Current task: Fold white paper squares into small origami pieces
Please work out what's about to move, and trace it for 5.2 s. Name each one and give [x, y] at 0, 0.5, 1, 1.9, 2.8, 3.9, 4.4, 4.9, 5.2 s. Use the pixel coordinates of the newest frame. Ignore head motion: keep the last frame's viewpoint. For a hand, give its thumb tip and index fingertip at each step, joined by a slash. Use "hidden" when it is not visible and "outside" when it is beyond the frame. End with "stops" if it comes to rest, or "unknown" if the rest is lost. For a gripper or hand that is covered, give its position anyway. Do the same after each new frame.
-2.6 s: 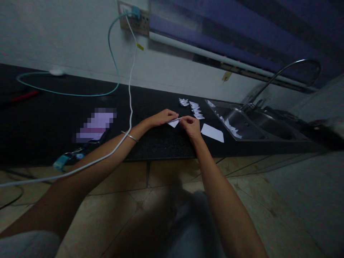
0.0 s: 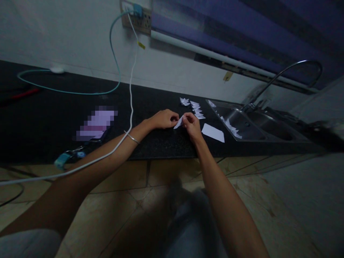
folded white origami paper: [179, 123] [179, 120] [179, 120] [179, 117] [177, 120] [178, 121] [178, 119] [182, 115] [183, 114]
left hand: [177, 123]/[178, 124] [178, 123]/[178, 124] [180, 118]/[175, 122] [183, 113]/[177, 122] [182, 112]/[174, 123] [185, 115]/[177, 122] [182, 112]/[177, 119] [181, 112]/[180, 111] [181, 118]/[181, 113]

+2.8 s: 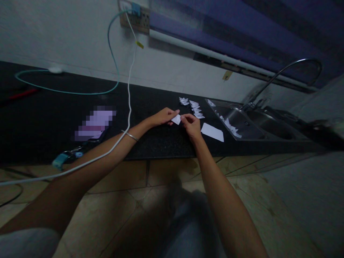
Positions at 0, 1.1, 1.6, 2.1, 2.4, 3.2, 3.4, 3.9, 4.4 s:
folded white origami paper: [176, 120] [177, 120] [177, 119] [181, 115] stops
left hand: [181, 111]/[173, 123] [184, 115]/[176, 122] [181, 111]/[176, 119] [180, 111]/[179, 111] [180, 118]/[181, 113] [181, 114]/[178, 115] [182, 114]/[179, 114] [181, 114]/[176, 114] [179, 114]/[176, 111]
right hand: [180, 115]/[181, 118] [177, 120]/[180, 117] [177, 121]/[180, 117] [180, 118]/[184, 114] [184, 117]/[185, 115] [184, 115]/[184, 115] [185, 114]/[185, 115] [184, 114]/[184, 115] [184, 115]/[187, 114]

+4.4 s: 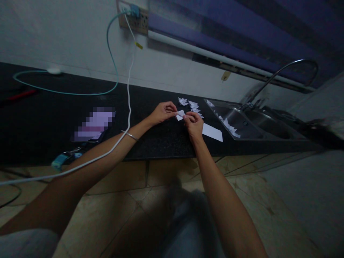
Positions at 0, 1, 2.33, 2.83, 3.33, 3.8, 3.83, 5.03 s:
left hand: [178, 114]/[175, 112] [178, 117]/[176, 114] [180, 118]/[175, 124] [180, 117]/[182, 113] [178, 115]/[180, 115] [178, 107]/[179, 115] [178, 108]/[179, 117] [182, 118]/[178, 126]

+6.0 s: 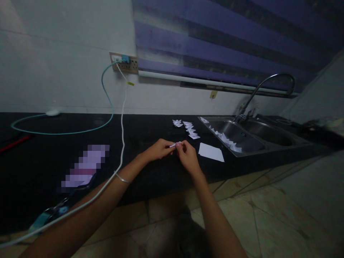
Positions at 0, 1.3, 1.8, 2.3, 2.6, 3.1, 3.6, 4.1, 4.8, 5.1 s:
folded white origami paper: [174, 145] [178, 153] [179, 150] [178, 152] [180, 150] [178, 153] stops
left hand: [178, 147]/[174, 154] [182, 149]/[180, 153] [182, 143]/[179, 155] [182, 151]/[177, 160] [183, 149]/[178, 161] [183, 150]/[177, 163] [183, 150]/[177, 162] [183, 152]/[178, 157] [184, 151]/[181, 153] [184, 151]/[180, 153]
right hand: [177, 143]/[178, 150] [180, 153]/[180, 154] [182, 151]/[180, 153] [182, 152]/[180, 152] [183, 150]/[181, 153] [182, 151]/[180, 154] [182, 155]/[181, 157] [180, 154]/[178, 158] [183, 151]/[183, 152] [182, 152]/[182, 153]

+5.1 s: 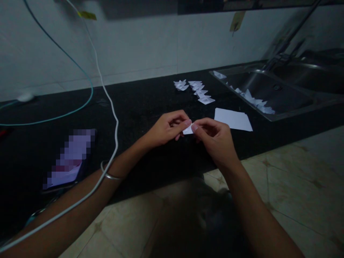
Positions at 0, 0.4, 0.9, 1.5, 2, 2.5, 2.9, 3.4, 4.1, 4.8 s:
folded white origami paper: [188, 129] [188, 119] [188, 124] [188, 126] [189, 125] [195, 121] [192, 124] [191, 123] [190, 120] [186, 118]
left hand: [194, 124]/[188, 127] [187, 109]/[182, 114] [190, 116]/[185, 120] [189, 117]/[186, 120] [190, 118]/[187, 120] [195, 118]/[185, 129] [196, 124]/[190, 136] [193, 123]/[188, 136] [195, 119]/[195, 134] [190, 120]/[194, 130]
right hand: [191, 126]/[191, 128] [194, 126]/[195, 128] [188, 130]/[186, 130] [186, 131]/[184, 134] [189, 132]/[186, 134] [197, 128]/[194, 130] [192, 130]/[190, 131] [200, 120]/[197, 127] [191, 128]/[193, 130] [191, 130]/[189, 128]

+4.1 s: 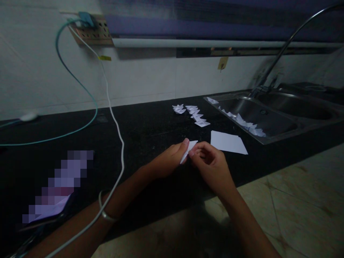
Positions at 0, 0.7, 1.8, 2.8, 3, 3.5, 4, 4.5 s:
folded white origami paper: [189, 150] [186, 147] [195, 123] [177, 114] stops
left hand: [193, 144]/[194, 158] [189, 145]/[192, 153] [182, 136]/[191, 146] [195, 154]/[194, 165] [195, 153]/[194, 165] [196, 158]/[192, 167] stops
right hand: [189, 153]/[191, 154] [189, 155]/[187, 153] [202, 124]/[199, 127] [183, 115]/[182, 115] [184, 113]/[182, 113] [221, 155]/[211, 134] [221, 148]/[214, 139] [223, 148]/[216, 141]

